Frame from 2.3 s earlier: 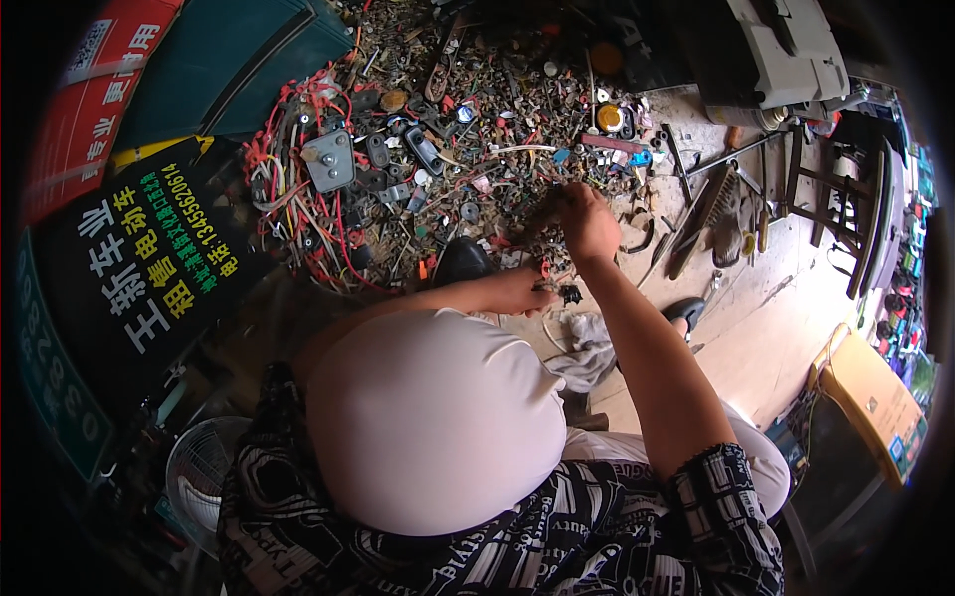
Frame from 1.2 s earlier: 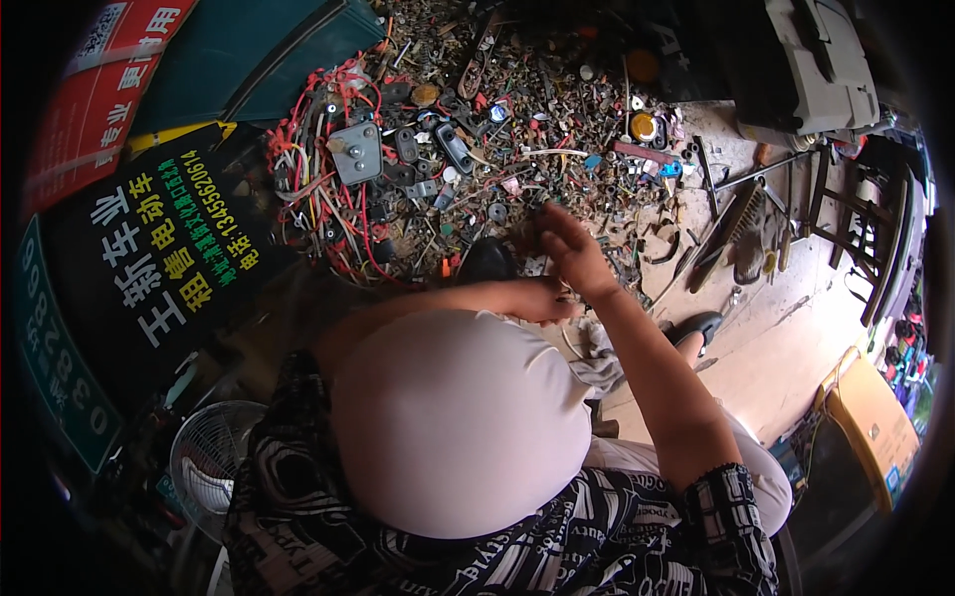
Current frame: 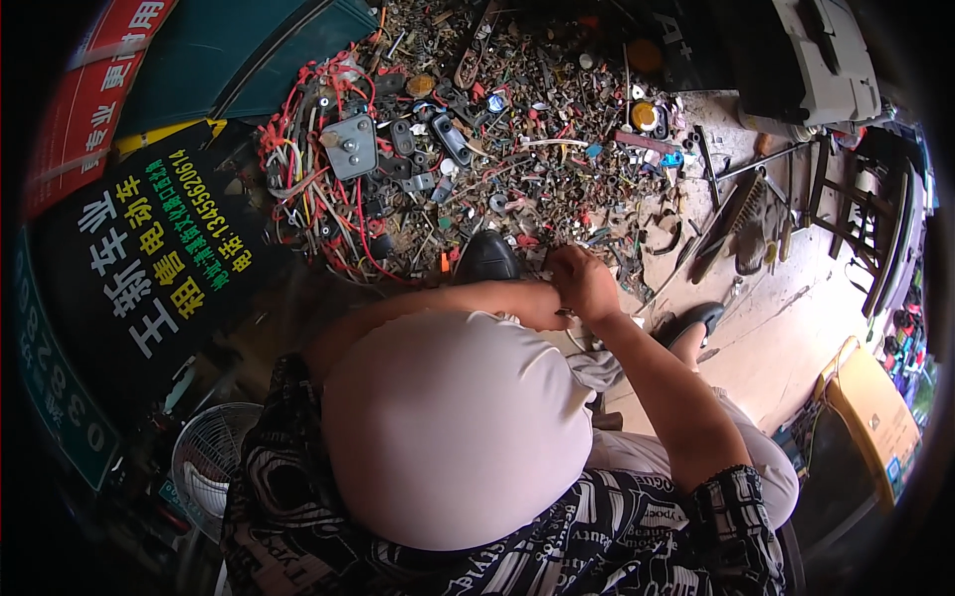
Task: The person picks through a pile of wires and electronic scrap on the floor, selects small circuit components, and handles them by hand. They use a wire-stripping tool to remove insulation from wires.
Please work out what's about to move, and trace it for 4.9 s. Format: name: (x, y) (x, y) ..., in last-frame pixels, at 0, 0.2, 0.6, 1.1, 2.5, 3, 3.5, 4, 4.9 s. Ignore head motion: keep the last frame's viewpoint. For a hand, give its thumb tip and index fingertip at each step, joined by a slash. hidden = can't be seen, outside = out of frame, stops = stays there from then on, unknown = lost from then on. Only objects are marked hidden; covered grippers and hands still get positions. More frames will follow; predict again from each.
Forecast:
left hand: (568, 326)/(554, 321) (565, 328)/(555, 319) (561, 331)/(550, 323) (569, 327)/(555, 321) (563, 322)/(546, 321) (562, 314)/(545, 312) (543, 310)/(526, 309) (551, 312)/(533, 313) (571, 321)/(557, 316)
right hand: (555, 265)/(555, 258) (549, 255)/(547, 245) (521, 236)/(515, 224) (447, 144)/(425, 99) (462, 82)/(469, 59) (424, 38)/(421, 27) (466, 35)/(470, 10) (471, 49)/(466, 27) (600, 212)/(590, 191)

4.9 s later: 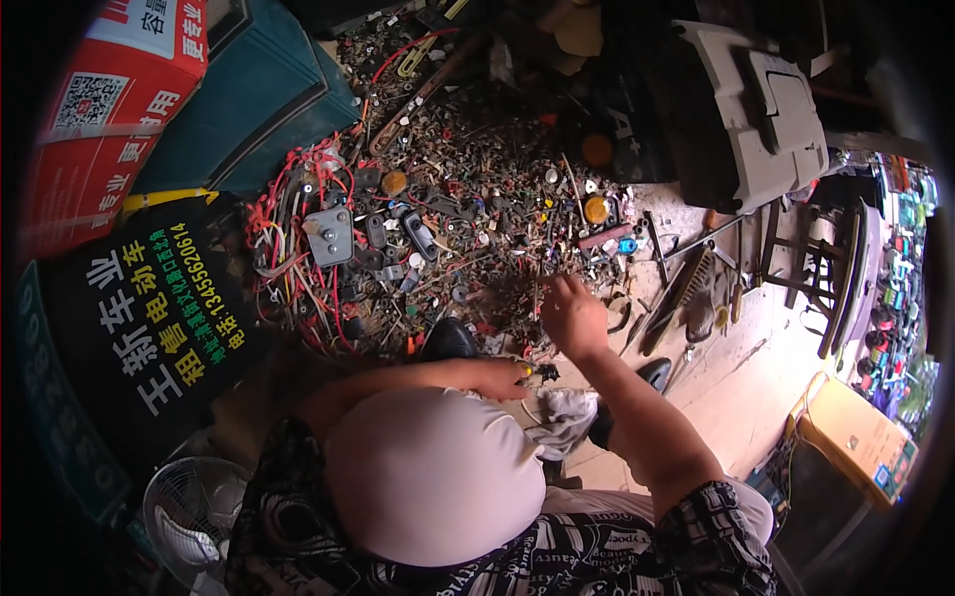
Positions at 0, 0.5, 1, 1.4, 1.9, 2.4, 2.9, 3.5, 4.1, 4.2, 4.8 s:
bunch of small black parts: hidden hidden hidden hidden hidden (521, 360) (508, 345) (517, 375) hidden hidden hidden
left hand: (530, 397)/(516, 392) (530, 397)/(516, 395) (526, 399)/(512, 394) (531, 396)/(518, 390) (535, 394)/(520, 390) (541, 342)/(533, 366) (524, 316)/(533, 334) (545, 374)/(524, 384) (541, 380)/(530, 389) (540, 377)/(528, 388) (546, 383)/(526, 390)
right hand: (554, 299)/(545, 281) (463, 291)/(455, 241) (511, 269)/(501, 247) (513, 261)/(516, 244) (494, 207)/(486, 190) (548, 288)/(556, 282) (526, 358)/(530, 349) (518, 288)/(494, 264) (523, 227)/(531, 181) (514, 247)/(519, 196) (513, 199)/(509, 154)

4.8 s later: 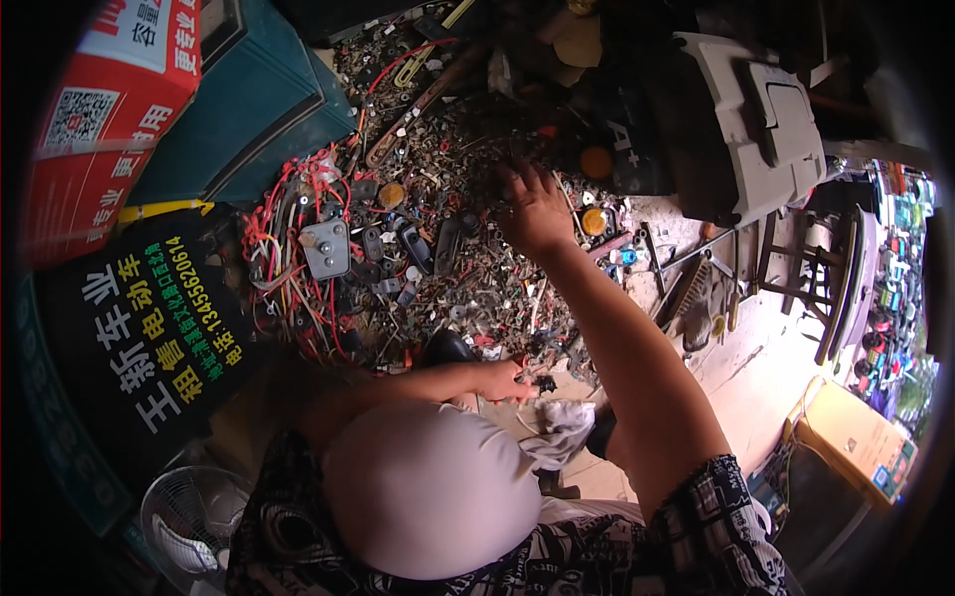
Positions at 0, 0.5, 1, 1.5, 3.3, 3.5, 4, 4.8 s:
bunch of small black parts: hidden (522, 381) (512, 382) (508, 353) (504, 363) stops
left hand: (543, 394)/(523, 400) (538, 395)/(520, 400) (538, 371)/(527, 382) (518, 328)/(527, 347) (525, 332)/(513, 355) stops
right hand: (510, 210)/(505, 164) (534, 329)/(530, 294) (541, 312)/(539, 301) (544, 327)/(548, 308) (528, 236)/(525, 233) (536, 244)/(531, 240) (536, 254)/(527, 237) (551, 223)/(557, 218)

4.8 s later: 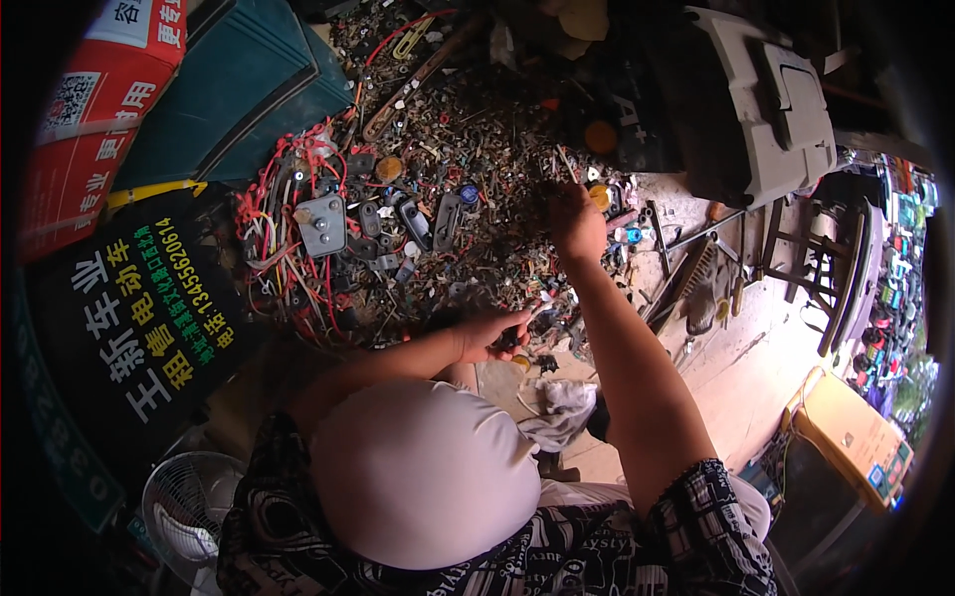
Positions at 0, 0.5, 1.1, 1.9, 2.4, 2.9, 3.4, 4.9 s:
bunch of small black parts: (506, 341) (505, 339) (499, 268) (502, 278) (488, 294) (498, 363) stops
small metal screw: (558, 195) (541, 230) (520, 251) (521, 257) (486, 287) hidden hidden hidden
left hand: (528, 311)/(517, 334) (526, 310)/(515, 334) (504, 238)/(517, 242) (511, 252)/(513, 257) (488, 257)/(503, 278) (527, 331)/(507, 365) (522, 331)/(519, 352) (527, 343)/(516, 362)
right hand: (557, 199)/(562, 193) (538, 235)/(546, 225) (527, 264)/(528, 253) (526, 264)/(526, 255) (512, 305)/(513, 293) (521, 257)/(521, 246) (530, 219)/(535, 219) (489, 193)/(502, 149)

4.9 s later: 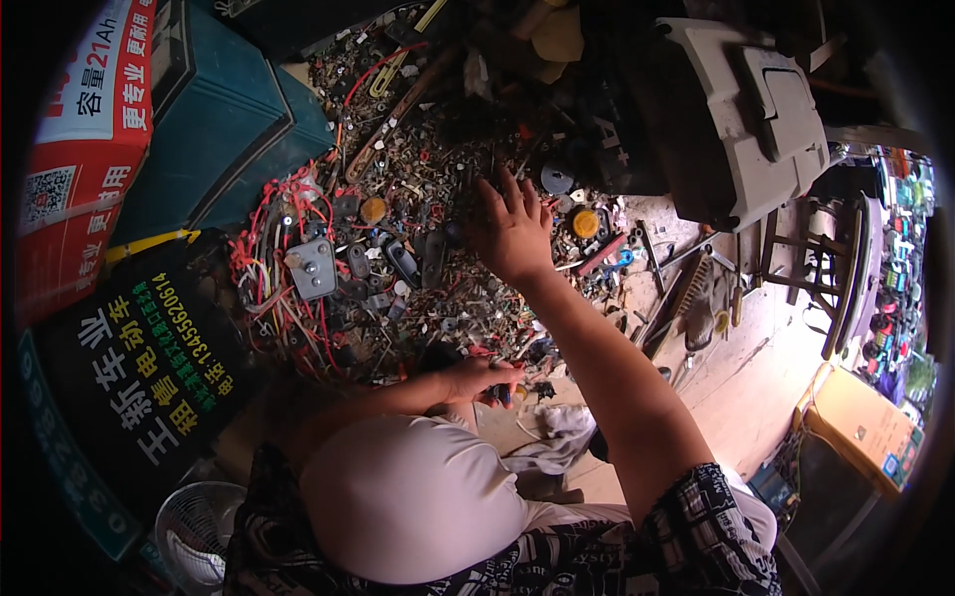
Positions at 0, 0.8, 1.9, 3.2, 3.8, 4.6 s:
right hand: (473, 227)/(483, 182) (497, 188)/(490, 162) (526, 261)/(514, 250) (514, 269)/(511, 252) (517, 263)/(512, 247) (508, 273)/(507, 253)

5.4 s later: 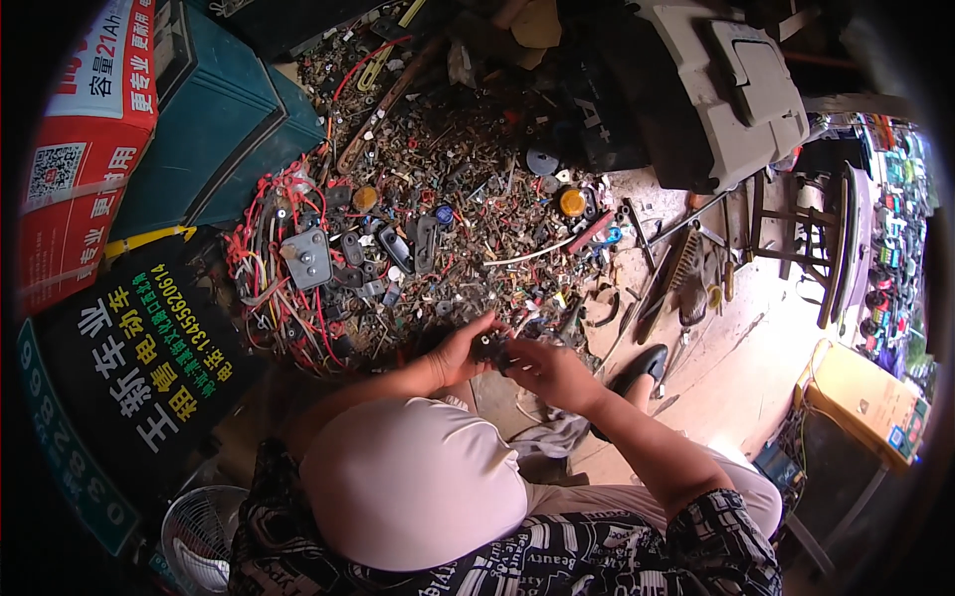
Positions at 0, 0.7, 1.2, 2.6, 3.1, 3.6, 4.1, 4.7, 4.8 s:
dark oblong metal plate: (425, 243) (425, 243) (425, 243) (425, 243) (425, 243) (425, 243) (425, 242) (437, 259) (437, 259)
bunch of small black parts: (485, 347) (485, 363) (487, 364) stops
left hand: (488, 309)/(507, 329) (507, 330)/(506, 353) (510, 333)/(509, 357) (518, 336)/(516, 358) stops
right hand: (514, 373)/(509, 352) (554, 213)/(556, 197) (537, 205)/(554, 171) (519, 106)/(521, 79) (516, 118)/(521, 99) (525, 103)/(536, 88) (449, 241)/(435, 215) (530, 252)/(527, 244) (512, 242)/(512, 233)

